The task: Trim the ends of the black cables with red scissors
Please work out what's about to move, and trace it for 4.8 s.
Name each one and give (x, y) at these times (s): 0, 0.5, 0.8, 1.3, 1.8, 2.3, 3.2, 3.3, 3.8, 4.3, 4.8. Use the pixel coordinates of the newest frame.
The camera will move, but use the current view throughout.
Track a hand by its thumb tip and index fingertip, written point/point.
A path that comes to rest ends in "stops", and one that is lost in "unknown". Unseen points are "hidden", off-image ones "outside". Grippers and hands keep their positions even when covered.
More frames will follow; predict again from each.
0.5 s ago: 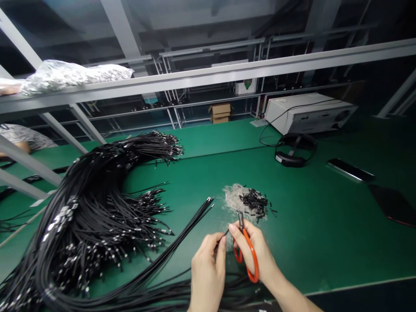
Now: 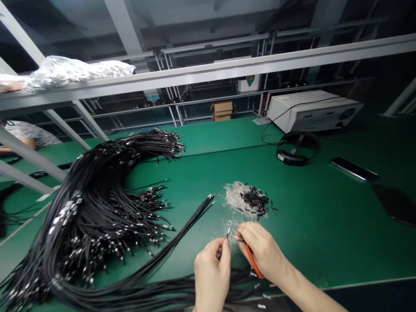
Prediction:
red-handled scissors: (250, 253) (242, 255) (243, 252) (253, 243) (248, 250) (259, 239) (249, 257) (249, 256) (266, 240) (270, 236) (259, 239)
black cable: (226, 237) (227, 239) (228, 239) (229, 236) (227, 239) (224, 252) (227, 245) (227, 245) (230, 245) (235, 260) (235, 260)
left hand: (228, 241)/(232, 247) (229, 235)/(230, 247) (229, 234)/(231, 245) (230, 235)/(232, 242) (227, 240)/(230, 249) (232, 250)/(235, 258) (232, 244)/(233, 251) (232, 244)/(233, 250) (229, 245)/(234, 255) (230, 261)/(236, 250) (205, 215)/(208, 216)
right hand: (238, 240)/(237, 241) (236, 240)/(237, 243) (238, 239)/(238, 241) (239, 230)/(241, 234) (230, 235)/(228, 239) (241, 235)/(246, 240) (242, 245)/(244, 249) (242, 243)/(245, 248) (246, 224)/(248, 232) (247, 225)/(250, 230) (239, 225)/(240, 228)

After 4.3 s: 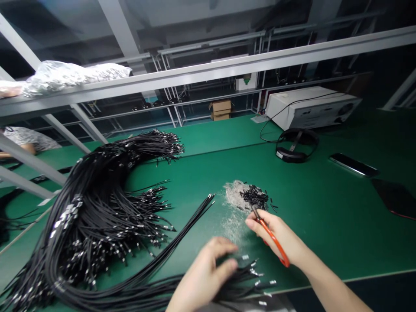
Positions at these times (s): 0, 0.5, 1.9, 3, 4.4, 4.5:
red-handled scissors: (269, 234) (259, 237) (248, 246) (249, 239) (249, 249) (249, 249)
black cable: hidden (211, 211) (225, 232) (225, 235) (225, 247) (226, 246)
left hand: (231, 260)/(237, 248) (205, 215)/(208, 216) (226, 234)/(229, 242) (227, 233)/(229, 241) (231, 245)/(234, 246) (231, 245)/(233, 246)
right hand: (247, 223)/(249, 229) (239, 223)/(240, 227) (237, 237)/(241, 236) (239, 227)/(244, 231) (229, 236)/(231, 234) (230, 231)/(230, 236)

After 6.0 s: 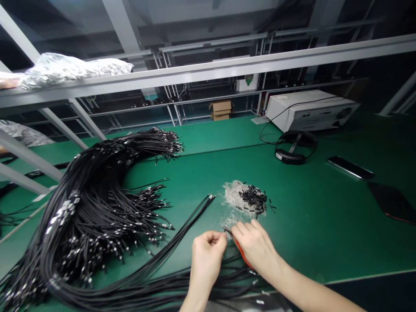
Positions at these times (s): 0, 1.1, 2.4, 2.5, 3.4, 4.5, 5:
red-handled scissors: (239, 247) (266, 288) (249, 238) (248, 239) (245, 248) (254, 239) (250, 244)
black cable: (224, 233) (231, 258) hidden hidden hidden hidden hidden
black cable: hidden (196, 215) (230, 230) (230, 230) (228, 233) stops
left hand: (226, 234)/(227, 243) (194, 218)/(195, 218) (233, 232)/(236, 232) (233, 233)/(237, 231) (231, 229)/(233, 238) (232, 231)/(234, 242) (234, 236)/(234, 242)
right hand: (238, 232)/(236, 238) (253, 280)/(260, 287) (237, 218)/(235, 226) (235, 219)/(234, 228) (237, 239)/(241, 236) (238, 222)/(237, 229) (234, 226)/(233, 232)

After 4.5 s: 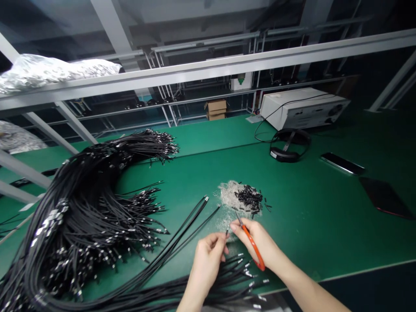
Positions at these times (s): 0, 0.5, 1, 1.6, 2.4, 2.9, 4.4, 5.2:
red-handled scissors: (250, 241) (246, 246) (243, 249) (241, 250) (249, 246) (246, 248) (251, 247) (251, 245)
right hand: (233, 225)/(233, 232) (229, 229)/(229, 234) (235, 234)/(238, 241) (235, 238)/(239, 241) (232, 228)/(231, 233) (231, 229)/(231, 238) (243, 231)/(245, 235) (233, 229)/(236, 238)

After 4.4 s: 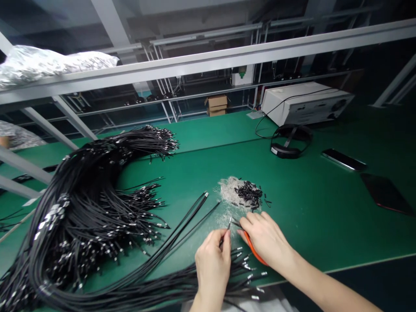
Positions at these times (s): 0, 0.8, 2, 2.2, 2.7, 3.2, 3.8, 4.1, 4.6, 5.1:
red-handled scissors: (250, 242) (250, 239) (251, 245) (245, 245) (250, 239) (263, 237) (246, 226) (245, 232) (245, 237) (243, 237)
black cable: (227, 231) (224, 235) (226, 230) (227, 231) (227, 230) (230, 252) hidden hidden hidden hidden
black cable: (209, 213) (209, 213) (209, 213) (209, 213) (209, 213) (209, 213) (221, 225) (226, 225) stops
left hand: (227, 233)/(230, 237) (229, 235)/(232, 236) (228, 233)/(231, 239) (230, 233)/(232, 240) (230, 234)/(232, 241) (238, 247)/(242, 242) (220, 229)/(222, 233) (228, 227)/(232, 231) stops
right hand: (242, 226)/(244, 230) (232, 224)/(235, 233) (237, 231)/(237, 228) (237, 232)/(236, 230) (239, 223)/(237, 223) (244, 228)/(247, 232) (231, 212)/(232, 219) (230, 216)/(233, 226) (235, 225)/(232, 225) (235, 229)/(239, 229)

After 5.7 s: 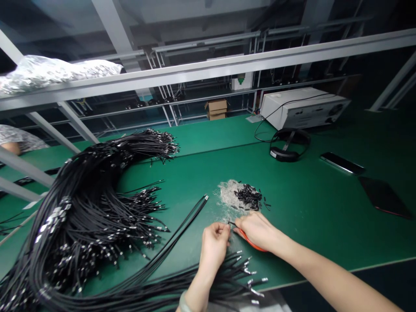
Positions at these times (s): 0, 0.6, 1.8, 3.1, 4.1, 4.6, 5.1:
red-handled scissors: (244, 236) (249, 235) (246, 245) (274, 273) (244, 235) (241, 239) (244, 240)
black cable: (227, 227) (225, 230) (225, 231) (229, 258) hidden hidden hidden
black cable: hidden hidden hidden (199, 213) (217, 230) (227, 232) (223, 233)
left hand: (230, 224)/(230, 231) (230, 231)/(231, 234) (230, 231)/(232, 239) (209, 220)/(209, 218) (214, 236)/(216, 236) (228, 236)/(233, 242) (225, 233)/(229, 240)
right hand: (237, 227)/(242, 231) (230, 223)/(230, 227) (237, 233)/(238, 232) (254, 264)/(259, 272) (230, 218)/(230, 225) (231, 221)/(233, 230) (231, 225)/(230, 228)

